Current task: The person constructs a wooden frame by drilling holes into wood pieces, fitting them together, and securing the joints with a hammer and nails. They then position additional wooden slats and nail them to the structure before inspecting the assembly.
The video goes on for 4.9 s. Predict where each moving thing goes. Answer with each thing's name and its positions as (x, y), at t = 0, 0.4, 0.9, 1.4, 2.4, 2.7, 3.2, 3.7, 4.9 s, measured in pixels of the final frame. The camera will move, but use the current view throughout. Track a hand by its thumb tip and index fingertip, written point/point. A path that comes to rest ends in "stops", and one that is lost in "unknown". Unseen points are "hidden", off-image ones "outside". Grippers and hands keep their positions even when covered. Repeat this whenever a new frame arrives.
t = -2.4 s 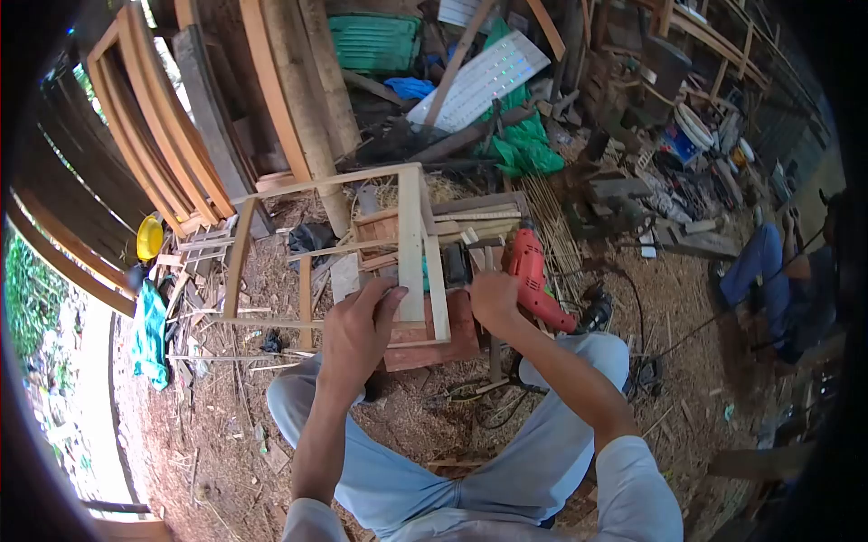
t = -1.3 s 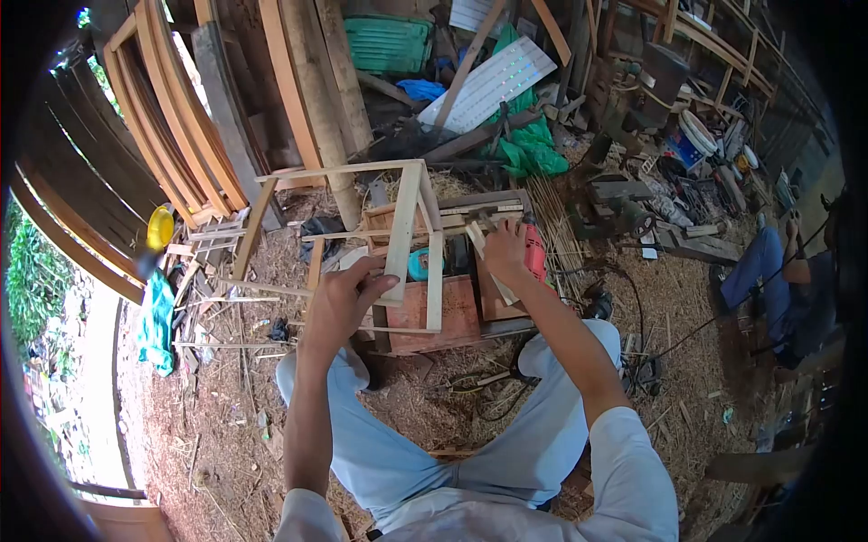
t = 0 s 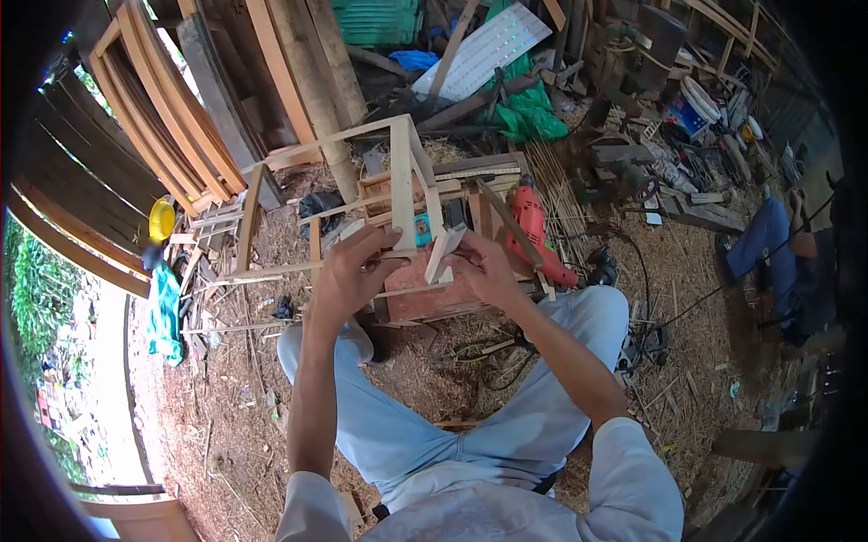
light wooden slat frame: (342, 220) (349, 217) (345, 218) (343, 214) (349, 213) (352, 212) (353, 216) (342, 215) (309, 216)
short pale wooden piece: (442, 253) (447, 256) (444, 256) (442, 257) (439, 260) (443, 260) (445, 261) (437, 264) (373, 251)
left hand: (400, 261)/(395, 234) (411, 257)/(407, 231) (413, 259)/(406, 235) (414, 242)/(408, 217) (422, 246)/(414, 234) (429, 243)/(422, 234) (438, 243)/(429, 234) (424, 245)/(418, 238) (333, 246)/(325, 239)
right hand: (446, 257)/(440, 237) (449, 256)/(445, 238) (443, 259)/(441, 240) (443, 259)/(440, 237) (439, 263)/(439, 241) (443, 262)/(443, 242) (449, 261)/(446, 240) (493, 223)/(496, 196) (420, 183)/(420, 182)

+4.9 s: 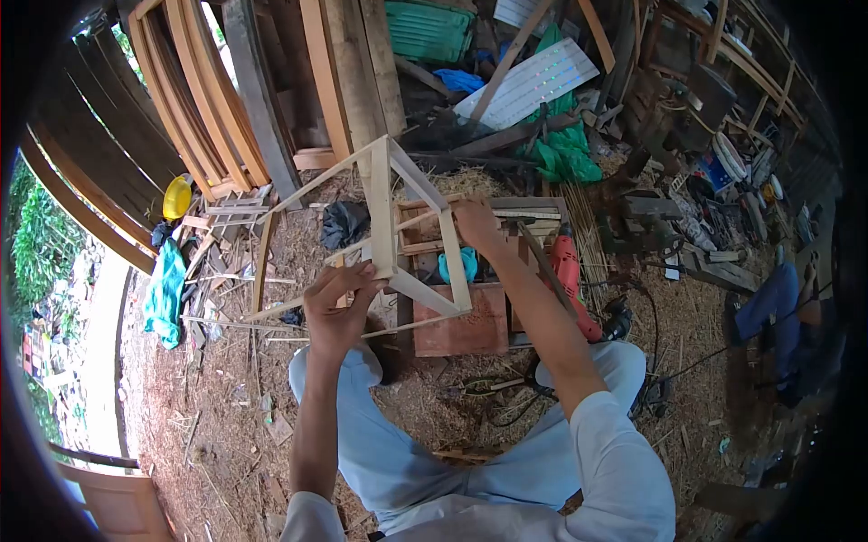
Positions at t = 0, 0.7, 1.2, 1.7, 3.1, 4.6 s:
light wooden slat frame: (355, 244) (353, 246) (354, 255) (350, 255) (391, 248) (386, 251)
short pale wooden piece: (422, 293) (427, 295) (453, 311) (461, 297) (471, 298) (469, 301)
left hand: (378, 280)/(372, 272) (398, 277)/(394, 271) (447, 289)/(441, 282) (443, 283)/(443, 270) (456, 273)/(450, 262) (460, 282)/(460, 271)
right hand: (460, 215)/(459, 213) (466, 230)/(469, 227) (474, 314)/(472, 301) (468, 308)/(467, 299) (478, 292)/(483, 279) (479, 294)/(479, 282)

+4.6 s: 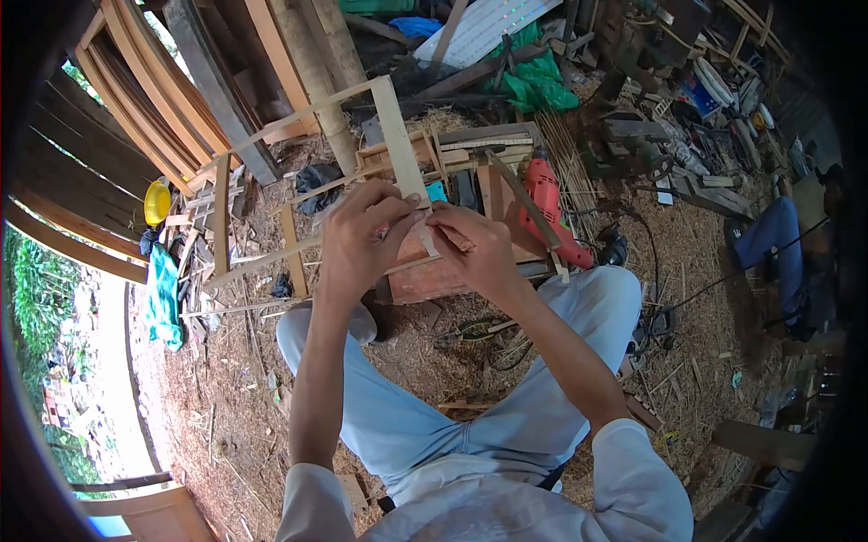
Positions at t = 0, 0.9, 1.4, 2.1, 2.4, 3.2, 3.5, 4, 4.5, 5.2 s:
light wooden slat frame: (328, 196) (316, 201) (327, 195) (342, 181) (328, 186) (316, 193) (310, 196) (308, 202) stops
left hand: (412, 216)/(408, 204) (410, 218)/(401, 199) (408, 220)/(408, 205) (402, 220)/(404, 210) (399, 218)/(396, 202) (402, 217)/(392, 212) (401, 219)/(387, 219) (406, 215)/(392, 213) (404, 205)/(393, 205) (396, 214)/(387, 210)
right hand: (438, 227)/(435, 214) (443, 196)/(434, 174) (441, 215)/(437, 203) (425, 221)/(429, 203) (425, 217)/(429, 200) (423, 216)/(430, 199) (441, 207)/(437, 184) (432, 181)/(416, 170) (440, 177)/(430, 169) (416, 189)/(413, 182)

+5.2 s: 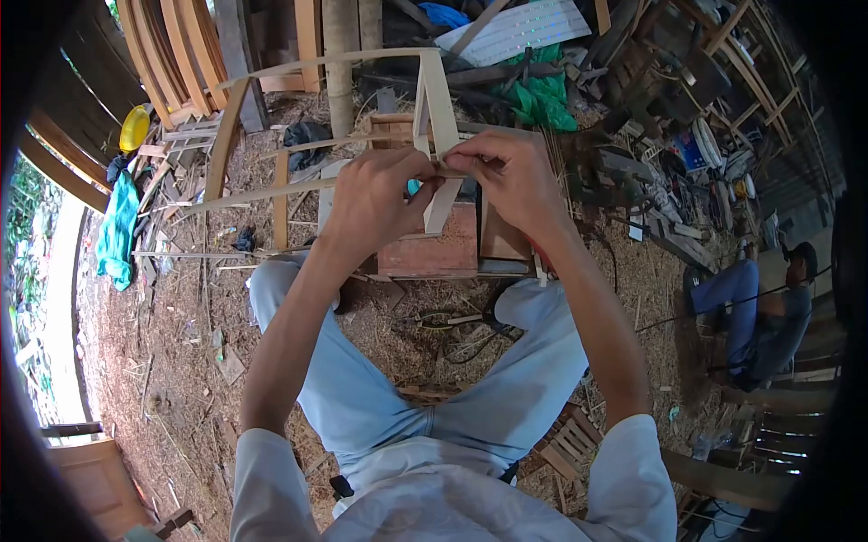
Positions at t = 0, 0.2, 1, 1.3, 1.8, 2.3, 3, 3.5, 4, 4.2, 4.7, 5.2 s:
hammer with wooden handle: hidden hidden hidden hidden hidden hidden (527, 137) (537, 159) (512, 184) (514, 170) stops
left hand: (429, 179)/(423, 172) (429, 179)/(423, 171) (432, 181)/(422, 174) (430, 179)/(425, 173) (432, 176)/(432, 162) (440, 174)/(437, 165) (443, 172)/(439, 168) (441, 174)/(436, 171) (447, 174)/(442, 166) stops
right hand: (457, 159)/(455, 152) (457, 157)/(454, 151) (459, 158)/(456, 151) (455, 166)/(455, 158) (456, 167)/(457, 156) (472, 156)/(468, 140) (529, 160)/(537, 155) (558, 213)/(561, 207) (546, 221)/(532, 162) (549, 213)/(535, 156) (552, 214)/(544, 151) (553, 209)/(544, 150)

